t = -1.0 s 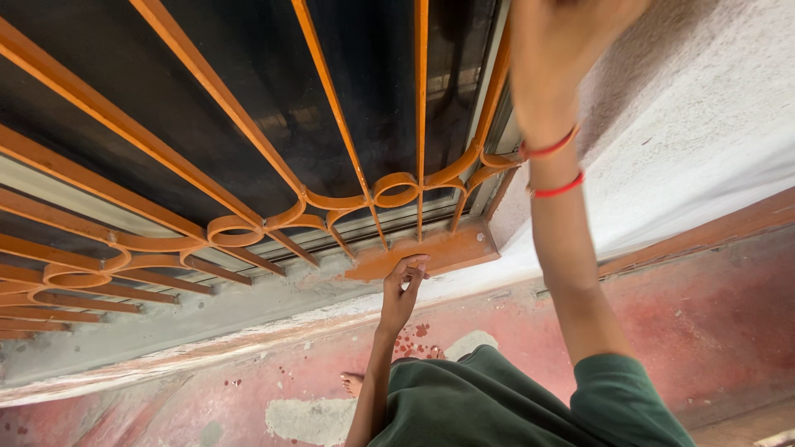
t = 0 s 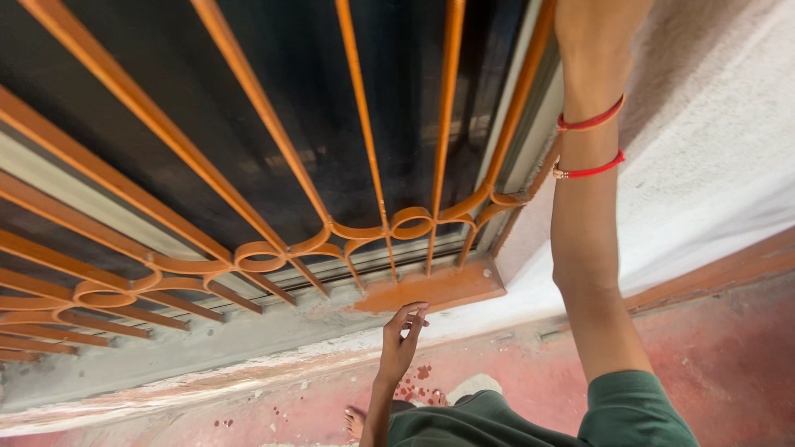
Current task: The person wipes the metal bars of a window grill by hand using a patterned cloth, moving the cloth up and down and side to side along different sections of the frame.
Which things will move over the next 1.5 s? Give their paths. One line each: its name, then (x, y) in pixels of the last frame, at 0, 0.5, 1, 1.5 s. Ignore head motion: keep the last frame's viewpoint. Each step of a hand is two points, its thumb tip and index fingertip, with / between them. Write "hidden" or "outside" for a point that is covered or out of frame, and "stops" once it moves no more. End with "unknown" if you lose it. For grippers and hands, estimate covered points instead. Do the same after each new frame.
red patterned cloth: hidden hidden (496, 345) (591, 416)
left hand: (423, 317)/(426, 308) (411, 318)/(415, 309) (476, 343)/(481, 332) (540, 377)/(539, 378)

